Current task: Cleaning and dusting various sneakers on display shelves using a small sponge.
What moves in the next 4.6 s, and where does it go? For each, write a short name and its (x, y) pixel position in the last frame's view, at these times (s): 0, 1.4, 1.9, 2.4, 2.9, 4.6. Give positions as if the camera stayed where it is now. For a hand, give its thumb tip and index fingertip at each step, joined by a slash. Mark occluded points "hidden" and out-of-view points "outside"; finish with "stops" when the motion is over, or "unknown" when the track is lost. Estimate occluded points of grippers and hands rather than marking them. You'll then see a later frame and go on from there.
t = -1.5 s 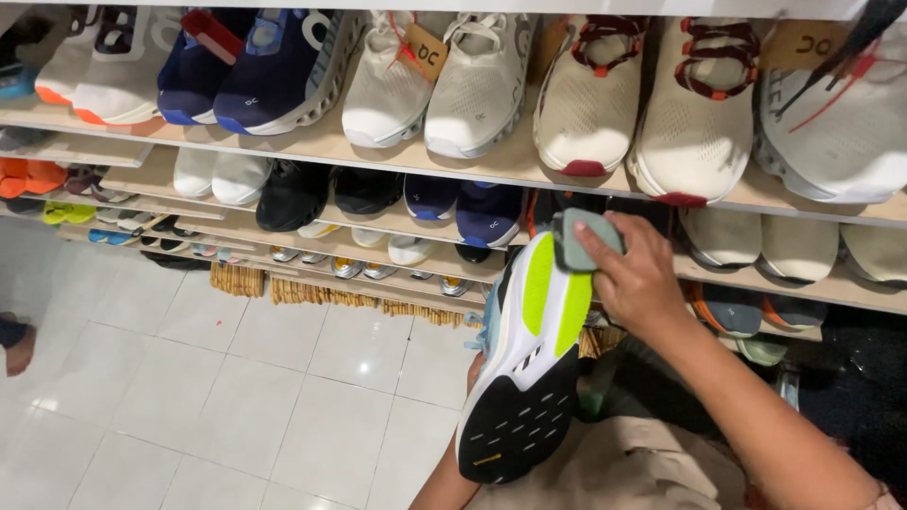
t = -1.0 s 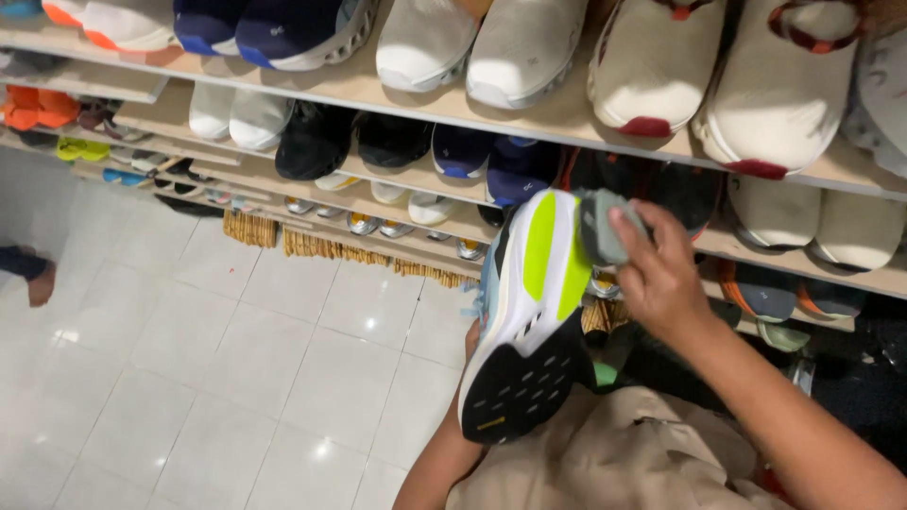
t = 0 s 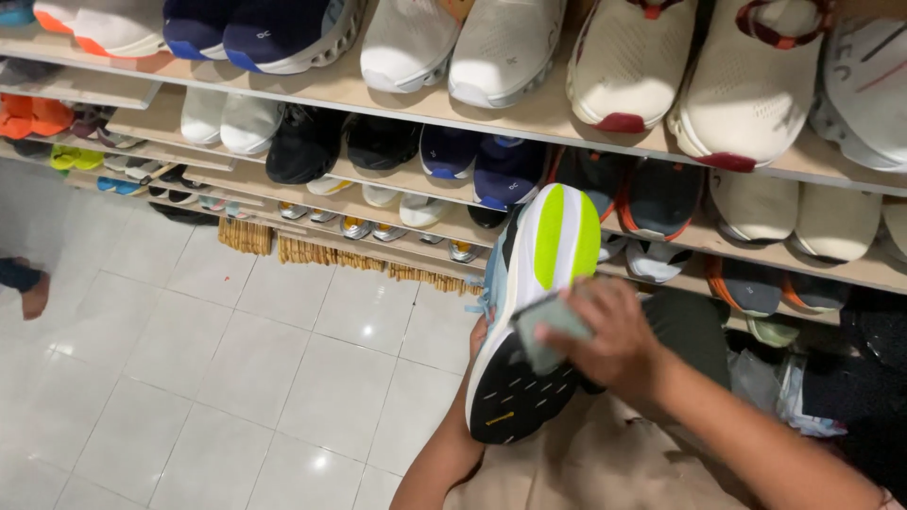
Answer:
small gray-green sponge: (551, 330) outside hidden hidden hidden hidden
light blue running sneaker: (531, 312) outside hidden hidden hidden hidden
left hand: (494, 303)/(534, 290) outside outside outside outside (890, 355)/(896, 352)
right hand: (567, 331)/(542, 316) (796, 473)/outside unknown

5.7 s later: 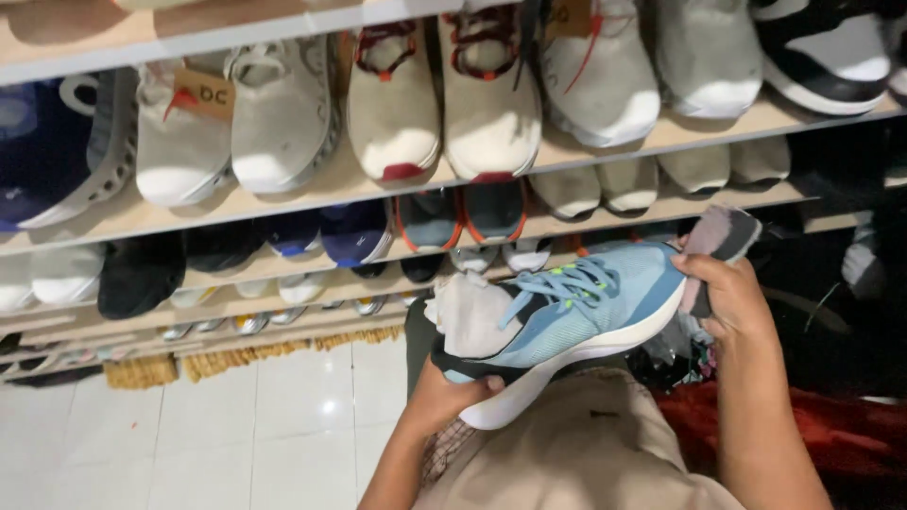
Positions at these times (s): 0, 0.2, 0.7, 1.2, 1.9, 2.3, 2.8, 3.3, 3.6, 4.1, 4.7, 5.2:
small gray-green sponge: (716, 252) (632, 254) (557, 299) (586, 283) (609, 275) (652, 283) (642, 275) (589, 310) (618, 306) (540, 310) (652, 287) (616, 298)
light blue running sneaker: (556, 323) (519, 328) (504, 327) (512, 322) (526, 326) (568, 318) (569, 326) (570, 328) (566, 325) (572, 329) (566, 325) (553, 313)
left hand: (500, 383)/(484, 322) (475, 370)/(470, 341) (478, 347)/(478, 345) (483, 343)/(482, 337) (492, 352)/(489, 335) (507, 366)/(520, 333) (515, 359)/(556, 344) (513, 358)/(559, 350) (509, 366)/(552, 344) (516, 364)/(554, 353) (507, 369)/(545, 342) (490, 366)/(520, 321)
right hand: (684, 258)/(679, 244) (610, 257)/(613, 245) (537, 337)/(532, 290) (564, 315)/(559, 280) (608, 297)/(606, 266) (657, 278)/(650, 265) (622, 308)/(618, 279) (611, 325)/(606, 297) (640, 327)/(639, 296) (568, 325)/(546, 296) (641, 306)/(639, 279) (625, 319)/(626, 288)

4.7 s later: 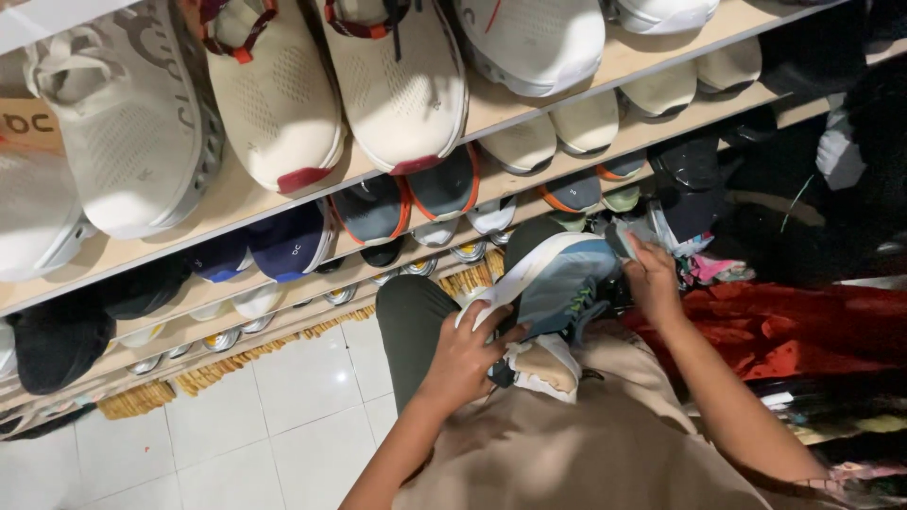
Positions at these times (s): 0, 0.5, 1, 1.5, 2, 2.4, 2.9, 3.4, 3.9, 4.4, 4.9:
small gray-green sponge: (629, 241) (595, 259) (606, 242) (543, 287) (506, 309) (505, 308) (554, 229) (518, 330) (569, 212) (518, 290) (558, 199)
light blue running sneaker: (547, 305) (532, 293) (520, 286) (503, 265) (517, 256) (507, 257) (490, 271) (508, 265) (491, 270) (495, 263) (492, 276)
left hand: (494, 362)/(527, 328) (477, 361)/(498, 310) (495, 338)/(472, 297) (481, 301)/(476, 284) (476, 316)/(471, 285) (471, 319)/(462, 287) (459, 324)/(449, 290) (434, 321)/(477, 308) (428, 325)/(470, 311) (426, 324)/(470, 310) (427, 328)/(471, 318)
right hand: (621, 263)/(615, 235) (608, 278)/(602, 247) (604, 264)/(603, 234) (561, 297)/(548, 262) (537, 306)/(507, 292) (520, 305)/(499, 290) (568, 251)/(543, 223) (528, 316)/(514, 303) (567, 246)/(547, 224) (540, 274)/(520, 259) (558, 226)/(537, 204)

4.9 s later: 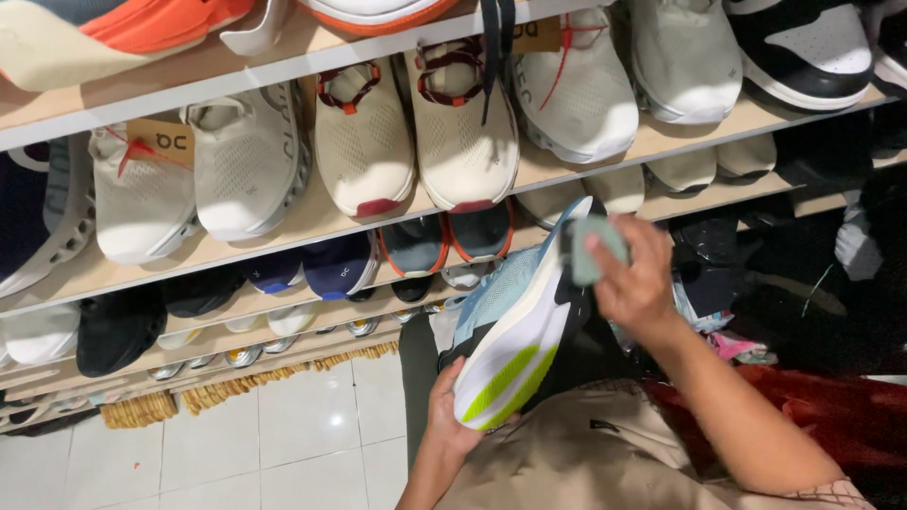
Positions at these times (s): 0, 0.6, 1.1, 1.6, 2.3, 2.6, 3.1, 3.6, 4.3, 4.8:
small gray-green sponge: (597, 251) (615, 270) (572, 320) (539, 335) (629, 239) (637, 241) (859, 247) outside hidden hidden
light blue running sneaker: (522, 317) (525, 320) (529, 315) (520, 313) (536, 347) (540, 351) (584, 327) outside hidden hidden
left hand: (455, 360)/(497, 356) (456, 363)/(502, 352) (458, 361)/(504, 350) (480, 373)/(477, 346) (496, 398)/(495, 373) (488, 404)/(483, 369) (490, 319)/(496, 279) (884, 101)/outside outside outside
right hand: (593, 275)/(578, 253) (604, 298)/(597, 270) (588, 312)/(576, 288) (561, 346)/(533, 321) (634, 269)/(619, 231) (639, 276)/(625, 236) unknown

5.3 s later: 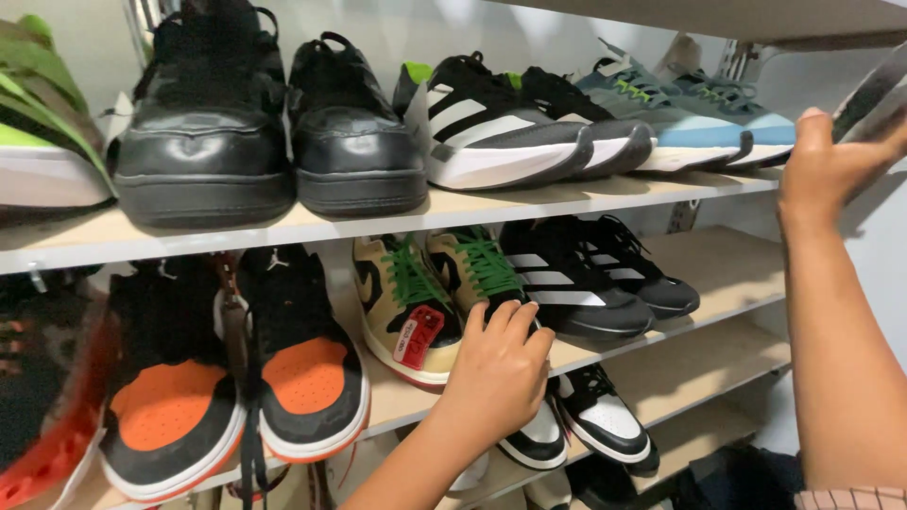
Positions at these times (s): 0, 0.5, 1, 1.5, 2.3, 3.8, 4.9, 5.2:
small gray-green sponge: (873, 96) (647, 152) (833, 188) outside outside outside outside outside
black sneaker with white stripes and lime heel: (595, 125) (592, 123) (680, 142) (736, 439) outside outside outside outside
left hand: (541, 367)/(543, 336) (571, 241)/(588, 189) (530, 167)/(549, 128) (533, 385)/(515, 310) outside outside outside outside
right hand: (819, 130)/(898, 116) (627, 182)/(654, 123) (724, 210)/(803, 176) outside outside outside outside outside

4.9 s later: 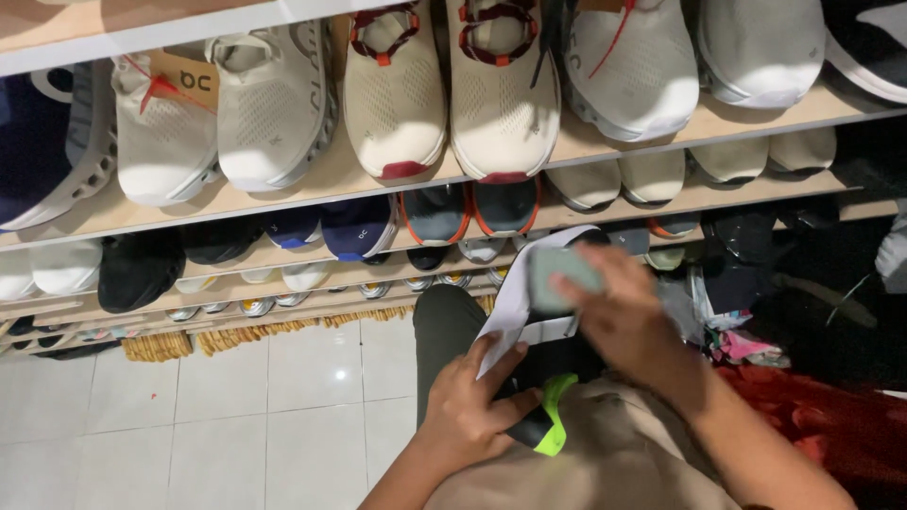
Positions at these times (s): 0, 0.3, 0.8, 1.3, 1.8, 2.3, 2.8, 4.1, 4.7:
small gray-green sponge: (563, 279) (595, 234) (527, 319) (523, 373) (524, 336) (592, 259) (602, 263) (504, 353) (562, 270)
black sneaker with white stripes and lime heel: (541, 333) (546, 341) (542, 330) (536, 312) (519, 315) (501, 329) (516, 339) (523, 318) (531, 333)
left hand: (528, 413)/(534, 398) (535, 405)/(537, 403) (525, 407)/(538, 394) (498, 371)/(478, 331) (475, 366)/(461, 338) (467, 373)/(452, 336) (476, 421)/(457, 360) (479, 385)/(479, 332) (517, 418)/(475, 333)
right hand: (591, 304)/(560, 281) (603, 272)/(578, 242) (567, 319)/(530, 298) (551, 372)/(530, 350) (554, 338)/(524, 319) (596, 292)/(579, 260) (612, 278)/(578, 272) (543, 337)/(511, 312) (575, 306)/(540, 275)

